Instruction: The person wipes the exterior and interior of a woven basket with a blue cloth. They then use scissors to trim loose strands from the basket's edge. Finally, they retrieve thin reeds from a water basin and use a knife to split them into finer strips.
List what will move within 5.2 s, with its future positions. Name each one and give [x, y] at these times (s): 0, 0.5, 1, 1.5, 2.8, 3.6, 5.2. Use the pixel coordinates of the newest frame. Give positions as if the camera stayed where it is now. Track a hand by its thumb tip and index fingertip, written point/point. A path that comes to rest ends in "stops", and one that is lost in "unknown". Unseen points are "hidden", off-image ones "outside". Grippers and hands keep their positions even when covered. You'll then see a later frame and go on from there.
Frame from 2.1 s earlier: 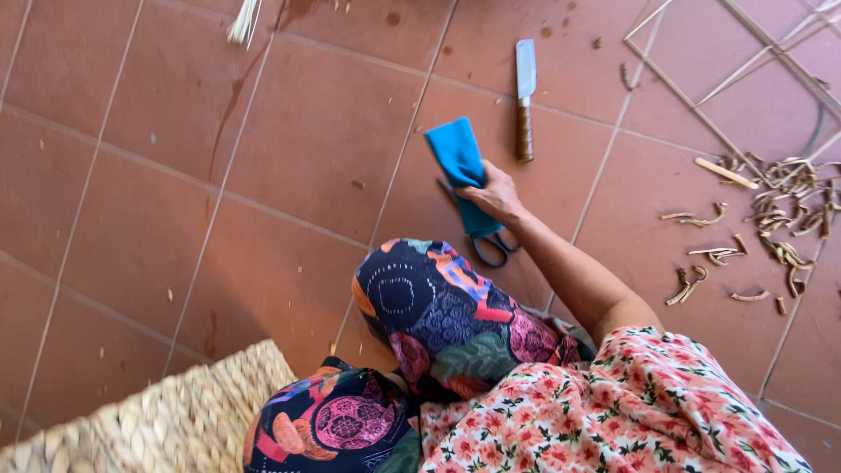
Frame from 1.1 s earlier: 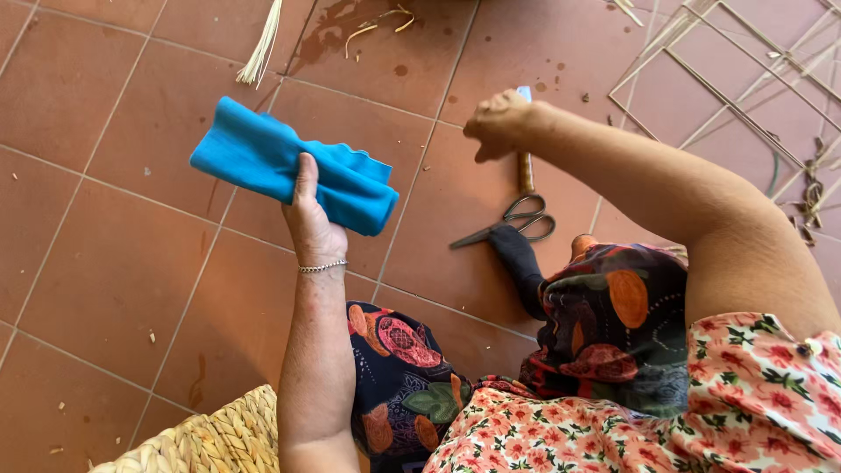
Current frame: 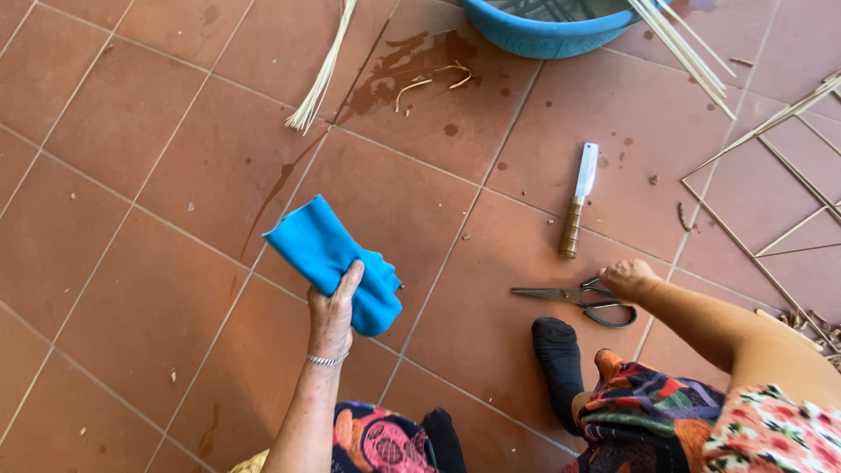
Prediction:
blue cloth: [334, 265] [411, 221] [375, 235] [384, 229] [352, 268] [363, 317] [303, 384]
black-handled scissors: [578, 297] [628, 283] stops
blue plastic basin: [559, 18] [559, 18] outside outside [561, 92] [470, 180] [470, 180]
bundle of long reeds: [681, 50] [681, 50] [681, 50] [681, 50] [681, 50] [681, 50] [357, 197]
left hand: [357, 265]/[359, 260] [428, 223]/[424, 216] [393, 232]/[390, 225] [400, 228]/[396, 222] [370, 265]/[364, 251] [378, 322]/[378, 320] [315, 418]/[263, 401]
right hand: [620, 289]/[611, 276] [625, 115]/[627, 89] [636, 33]/[650, 8] [618, 54]/[629, 31] [502, 243]/[489, 233] [510, 118]/[507, 72] [440, 181]/[441, 177]

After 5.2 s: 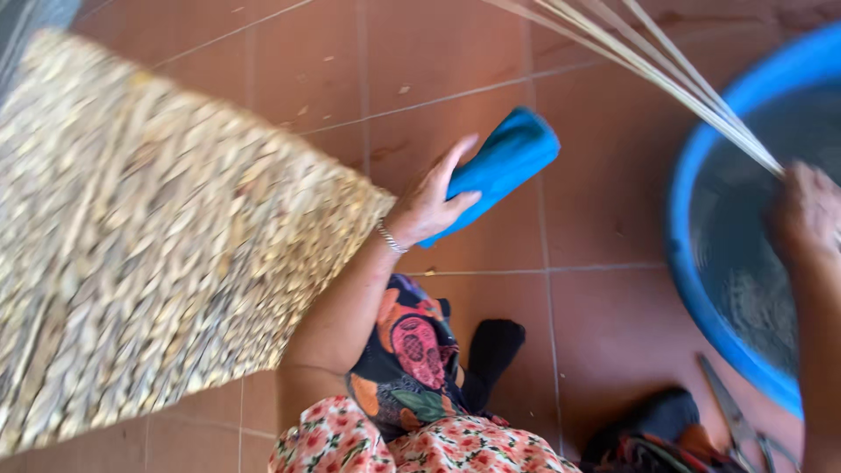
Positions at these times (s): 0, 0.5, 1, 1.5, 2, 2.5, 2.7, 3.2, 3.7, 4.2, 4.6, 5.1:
blue cloth: [497, 168] [58, 170] hidden hidden hidden hidden hidden hidden hidden hidden [84, 270] [84, 270]
bundle of long reeds: [703, 108] [759, 119] outside [644, 127] [575, 123] [556, 145] [552, 146] [521, 144] [500, 164] [484, 176] [506, 177] [506, 177]
left hand: [475, 195]/[470, 144] [35, 179]/outside [223, 134]/[192, 84] [575, 178]/[621, 113] [591, 144]/[589, 147] [559, 150]/[553, 153] [558, 155]/[550, 152] [541, 156]/[543, 150] [589, 169]/[595, 150] [589, 142]/[593, 147] [586, 114]/[591, 116] [615, 120]/[600, 129]

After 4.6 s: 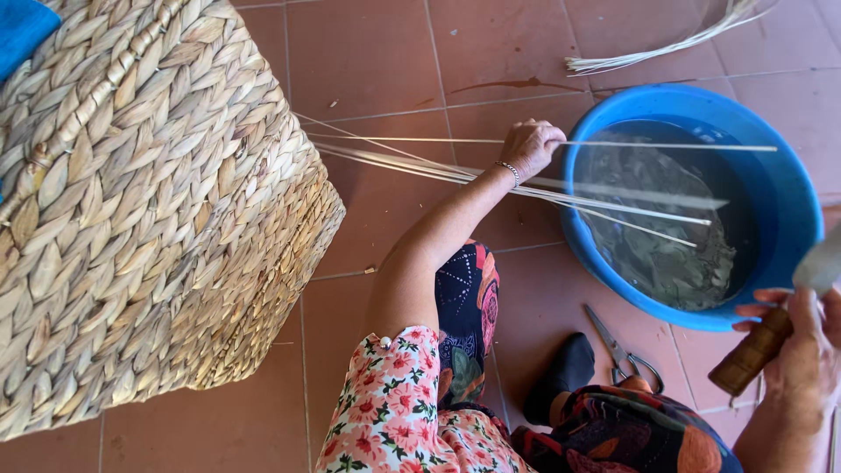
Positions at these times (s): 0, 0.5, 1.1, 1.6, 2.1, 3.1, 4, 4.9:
wooden-handled knife: [792, 309] outside [708, 215] [679, 232] [649, 243] [642, 238] [650, 226] [635, 214]
single reed strip: [532, 142] [574, 141] [553, 157] [542, 118] [552, 119] [543, 120] [488, 129] [467, 139]
left hand: [558, 140]/[561, 143] [619, 143]/[593, 149] [654, 203]/[652, 198] [637, 192]/[634, 192] [630, 204]/[622, 206] [625, 206]/[620, 212] [626, 212]/[630, 204] [619, 206]/[610, 203]
right hand: [801, 298]/[792, 293] outside [704, 217]/[697, 200] [717, 240]/[684, 203] [680, 246]/[644, 208] [663, 244]/[634, 219] [675, 232]/[639, 208] [659, 231]/[612, 233]

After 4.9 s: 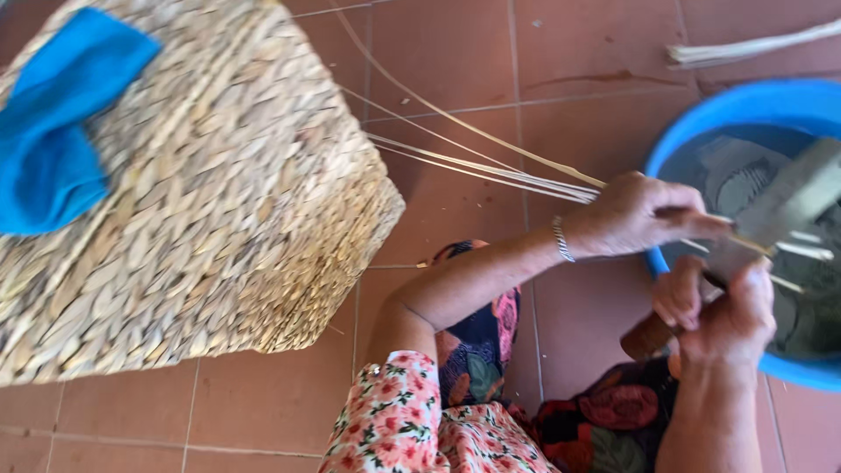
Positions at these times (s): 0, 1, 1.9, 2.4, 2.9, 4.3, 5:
wooden-handled knife: [736, 250] [719, 241] [738, 247] [765, 272] [677, 263] [661, 247] [702, 243]
single reed strip: [526, 154] [636, 163] [692, 197] [712, 215] [714, 229] [812, 267] [703, 190]
left hand: [715, 237]/[703, 230] [715, 216]/[693, 220] [684, 194]/[669, 193] [690, 204]/[681, 190] [784, 250]/[778, 237] outside [758, 117]/[733, 126]
right hand: [770, 275]/[702, 269] [750, 250]/[708, 226] [784, 257]/[737, 215] [804, 277]/[761, 235] [716, 251]/[694, 241] [712, 218]/[687, 215] [742, 232]/[713, 217]

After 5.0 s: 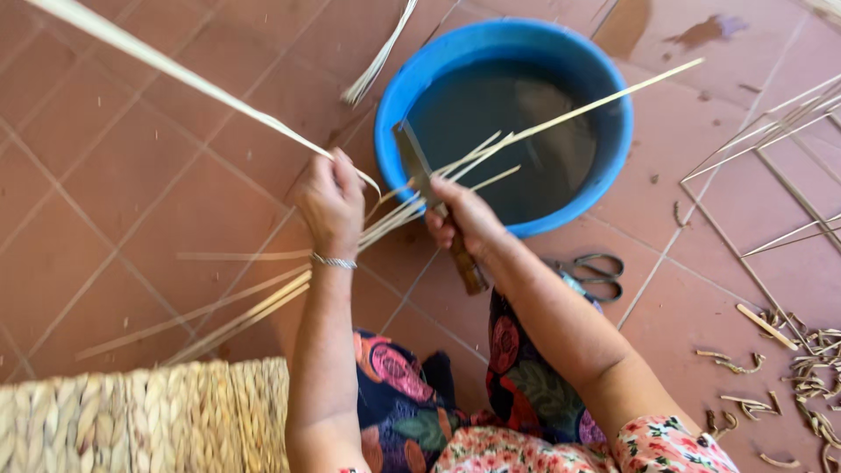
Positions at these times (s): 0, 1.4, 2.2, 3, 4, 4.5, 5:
wooden-handled knife: [435, 204] [505, 172] [494, 182] [584, 133] [520, 214] [525, 191] [544, 169]
single reed strip: [388, 194] [488, 155] [552, 117] [626, 59] [498, 150] [483, 196] [493, 199]
left hand: [340, 154]/[343, 165] [475, 139]/[460, 109] [458, 170]/[459, 175] [516, 142]/[504, 163] [478, 154]/[472, 139] [469, 149]/[465, 156] [505, 115]/[495, 117]
right hand: [436, 177]/[418, 189] [520, 153]/[477, 152] [504, 148]/[463, 171] [594, 96]/[542, 123] [487, 179]/[485, 195] [504, 167]/[505, 182] [522, 140]/[533, 158]

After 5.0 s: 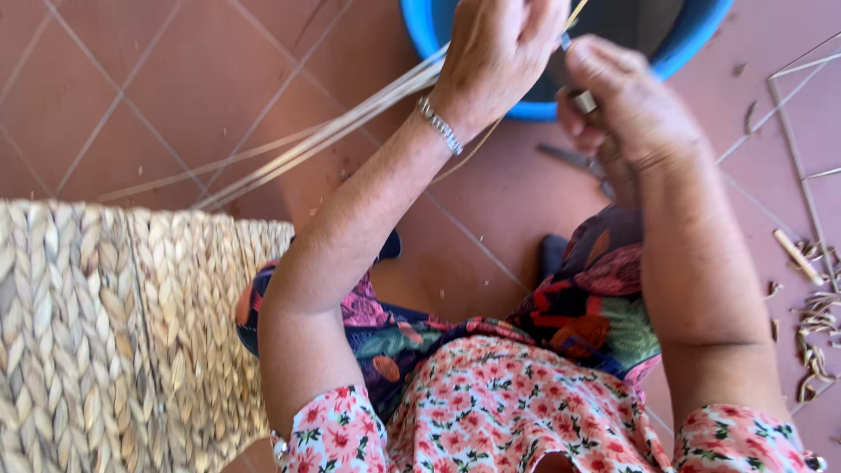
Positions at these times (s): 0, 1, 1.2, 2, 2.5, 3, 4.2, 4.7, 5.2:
wooden-handled knife: [582, 100] [626, 62] [599, 66] [514, 179] [504, 138] [532, 139] [492, 136] [545, 129] [534, 144]
single reed strip: [499, 121] [457, 106] [458, 102] [525, 65] [490, 119] [455, 147] [522, 91] [592, 90] [584, 109]
left hand: outside [241, 32]/[236, 13] [252, 9]/outside [536, 79]/[509, 43] [451, 76]/[458, 85] [336, 94]/[347, 97] [452, 87]/[444, 67] [490, 113]/[480, 116] [504, 118]/[491, 125]
right hand: [570, 45]/[574, 78] [652, 22]/[609, 27] [627, 32]/[583, 52] [488, 111]/[483, 131] [503, 109]/[496, 125] [543, 111]/[527, 119] [504, 109]/[474, 114] [577, 99]/[507, 104] [566, 114]/[505, 126]

